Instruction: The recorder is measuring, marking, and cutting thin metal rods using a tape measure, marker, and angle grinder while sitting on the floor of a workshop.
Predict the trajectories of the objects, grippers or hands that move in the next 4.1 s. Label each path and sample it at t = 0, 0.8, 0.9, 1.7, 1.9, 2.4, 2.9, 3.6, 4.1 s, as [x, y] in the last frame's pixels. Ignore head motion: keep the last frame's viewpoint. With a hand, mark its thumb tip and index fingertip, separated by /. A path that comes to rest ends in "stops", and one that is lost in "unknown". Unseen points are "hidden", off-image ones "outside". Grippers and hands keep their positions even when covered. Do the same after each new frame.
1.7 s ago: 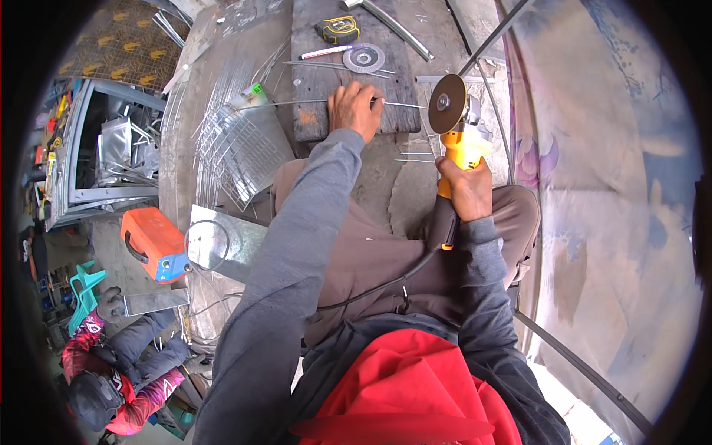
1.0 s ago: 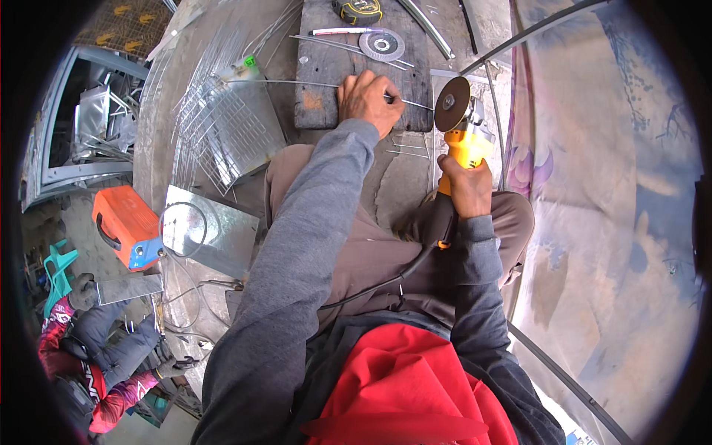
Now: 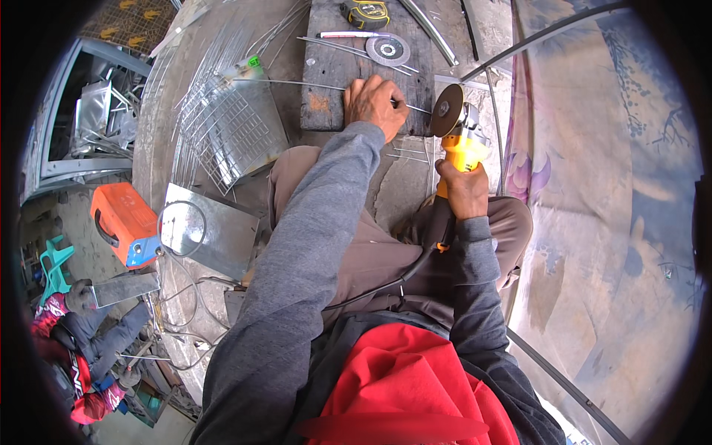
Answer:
yellow and black angle grinder: [458, 155] [458, 155] [457, 155] [476, 162] [490, 174] [508, 187] [472, 211] [199, 181] [210, 164]
left hand: [401, 108]/[397, 101] [401, 107]/[397, 102] [402, 107]/[397, 102] [402, 108]/[398, 101] [405, 106]/[400, 100] [411, 114]/[406, 96] [409, 271]/[384, 248] [244, 225]/[220, 206] [237, 186]/[225, 190]
right hand: [443, 163]/[449, 163] [443, 165]/[451, 160] [442, 166]/[453, 162] [460, 167]/[464, 166] [474, 176]/[475, 173] [494, 186]/[491, 181] [517, 165]/[496, 144] [339, 209]/[338, 171] [499, 196]/[497, 190]

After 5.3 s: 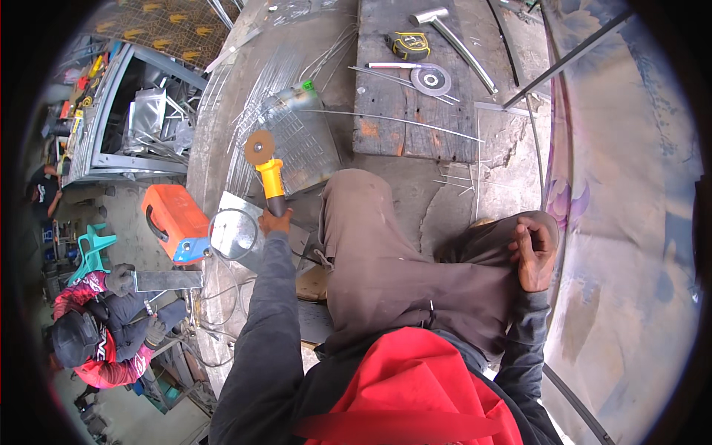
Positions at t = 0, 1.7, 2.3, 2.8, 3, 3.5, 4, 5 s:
thin metal rod: [396, 119] [394, 121] [413, 168] [408, 180] [412, 183] [411, 176] [417, 151] [397, 204]
left hand: [290, 211]/[268, 208] [393, 120]/[390, 113] [403, 133]/[414, 129] [395, 153]/[407, 148] [394, 150]/[407, 144] [391, 142]/[392, 139] [399, 144]/[400, 142] [394, 209]/[407, 201]
right hand: [522, 227]/[520, 223] [522, 224]/[517, 220] [490, 243]/[487, 232] [419, 255]/[430, 234] [416, 250]/[427, 241] [422, 207]/[434, 197] [433, 185]/[459, 177] [415, 259]/[417, 252]

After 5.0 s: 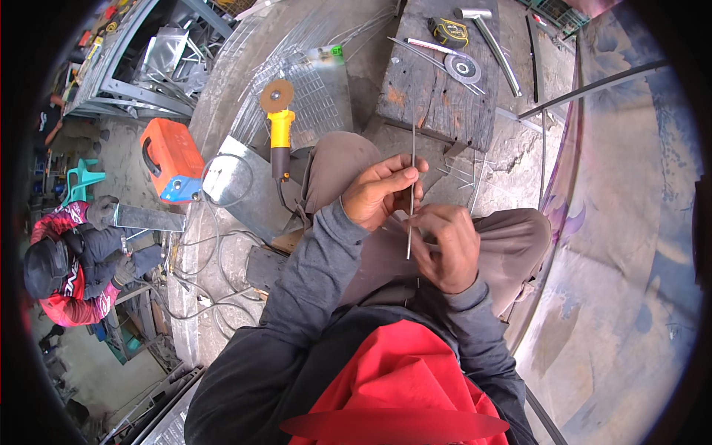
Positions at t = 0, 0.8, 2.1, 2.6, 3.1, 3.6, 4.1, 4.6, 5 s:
thin metal rod: [413, 167] [397, 107] [462, 146] [464, 143] [466, 142] [465, 144] stops
steel hammer: [496, 49] [489, 44] [515, 165] [507, 149] [502, 145] [499, 141] [495, 142] [490, 151] [492, 144]
left hand: [410, 170]/[423, 167] [409, 150]/[419, 145] [460, 169]/[460, 170] [459, 169]/[457, 175] [462, 171]/[459, 176] [460, 172]/[458, 177] [458, 172]/[456, 178] stops
right hand: [422, 222]/[428, 212] [496, 64]/[507, 63] [506, 182]/[494, 192] [498, 167]/[490, 178] [494, 159]/[490, 171] [490, 157]/[487, 166] [487, 159]/[486, 163] [481, 168]/[482, 175] [486, 162]/[483, 171]

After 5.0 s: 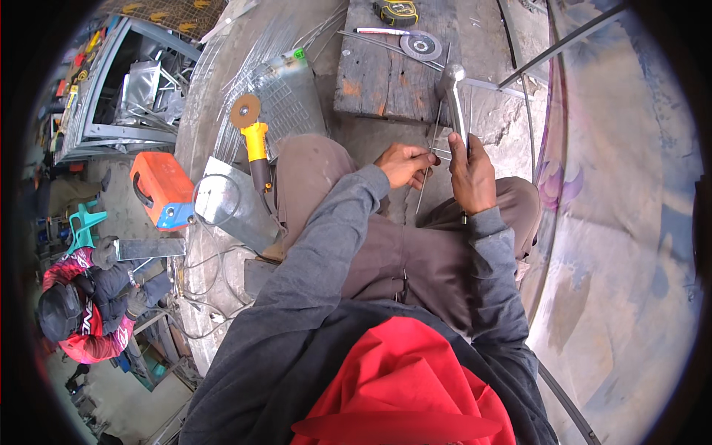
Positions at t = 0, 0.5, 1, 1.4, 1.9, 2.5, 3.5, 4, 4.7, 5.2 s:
thin metal rod: [436, 127] [435, 126] [436, 123] [442, 110] [443, 97] [444, 95] [474, 72] [476, 79] [381, 133] [389, 119]
steel hammer: [458, 117] [460, 134] [470, 127] [459, 128] [461, 123] [462, 128] [476, 139] stops
left hand: [434, 158]/[434, 162] [434, 158]/[434, 161] [436, 154]/[432, 155] [439, 141]/[437, 142] [444, 130]/[443, 135] [445, 130]/[444, 137] [472, 71]/[477, 77] [469, 74]/[478, 82] [377, 143]/[394, 145] [376, 117]/[397, 116]
right hand: [457, 138]/[458, 148] [458, 155]/[459, 163] [465, 151]/[464, 160] [451, 149]/[457, 153] [460, 145]/[466, 147] [458, 151]/[460, 155] [473, 154]/[466, 172] [471, 155]/[464, 170] [475, 153]/[466, 167] [476, 153]/[465, 165]

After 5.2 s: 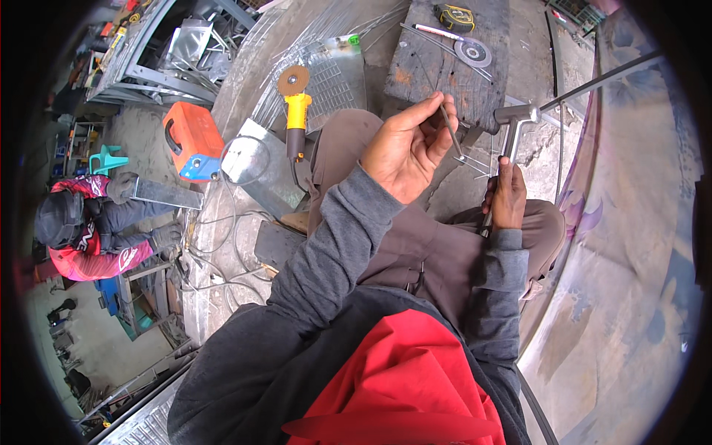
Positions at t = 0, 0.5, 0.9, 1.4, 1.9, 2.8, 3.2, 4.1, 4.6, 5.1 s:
thin metal rod: [438, 102] [439, 105] [440, 136] [436, 131] [436, 137] [437, 132] [442, 134] [437, 132] [426, 85] [434, 127]
steel hammer: [510, 148] [510, 148] [509, 148] [495, 135] [438, 90] [438, 82] [437, 78] [462, 111] [486, 130] [486, 130]
left hand: [426, 98]/[446, 101] [428, 103]/[450, 104] [443, 160]/[453, 164] [447, 170]/[449, 176] [444, 171]/[447, 175] [446, 173]/[450, 177] [447, 173]/[451, 177] [444, 168]/[450, 174] [408, 83]/[432, 77] [431, 146]/[447, 151]
right hand: [508, 159]/[496, 170] [508, 159]/[494, 169] [508, 158]/[495, 171] [490, 150]/[482, 164] [438, 105]/[449, 123] [436, 99]/[447, 111] [430, 86]/[441, 96] [460, 130]/[463, 146] [487, 140]/[475, 146] [487, 141]/[474, 151]

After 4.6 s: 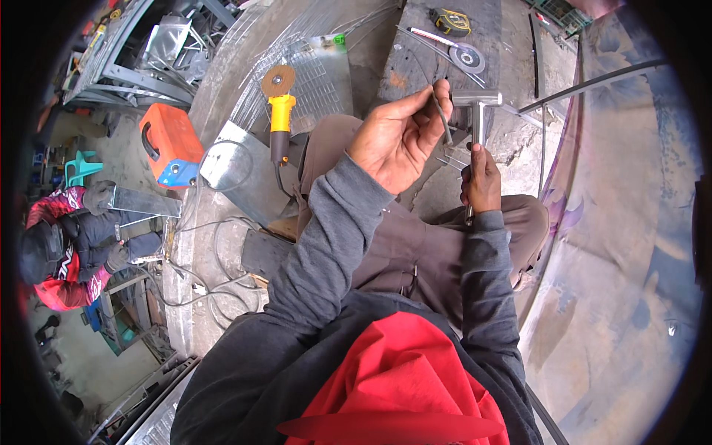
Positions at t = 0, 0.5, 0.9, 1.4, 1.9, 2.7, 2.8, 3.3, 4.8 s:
thin metal rod: [433, 95] [432, 134] [429, 138] [426, 131] [428, 134] [429, 138] [427, 136] [425, 135] [454, 109]
steel hammer: [478, 136] [478, 135] [477, 137] [468, 133] [444, 66] [437, 88] [436, 92] [438, 108] [467, 132]
left hand: [415, 91]/[440, 87] [429, 153]/[444, 158] [434, 172]/[440, 171] [436, 175]/[436, 174] [436, 177]/[437, 176] [437, 178]/[437, 177] [436, 178]/[436, 177] [434, 177]/[435, 175] [446, 100]/[456, 101]
right hand: [480, 146]/[466, 151] [480, 147]/[465, 155] [478, 148]/[465, 152] [464, 148]/[458, 159] [441, 82]/[448, 85] [436, 105]/[443, 109] [436, 109]/[443, 115] [437, 127]/[442, 131] [460, 152]/[464, 147]

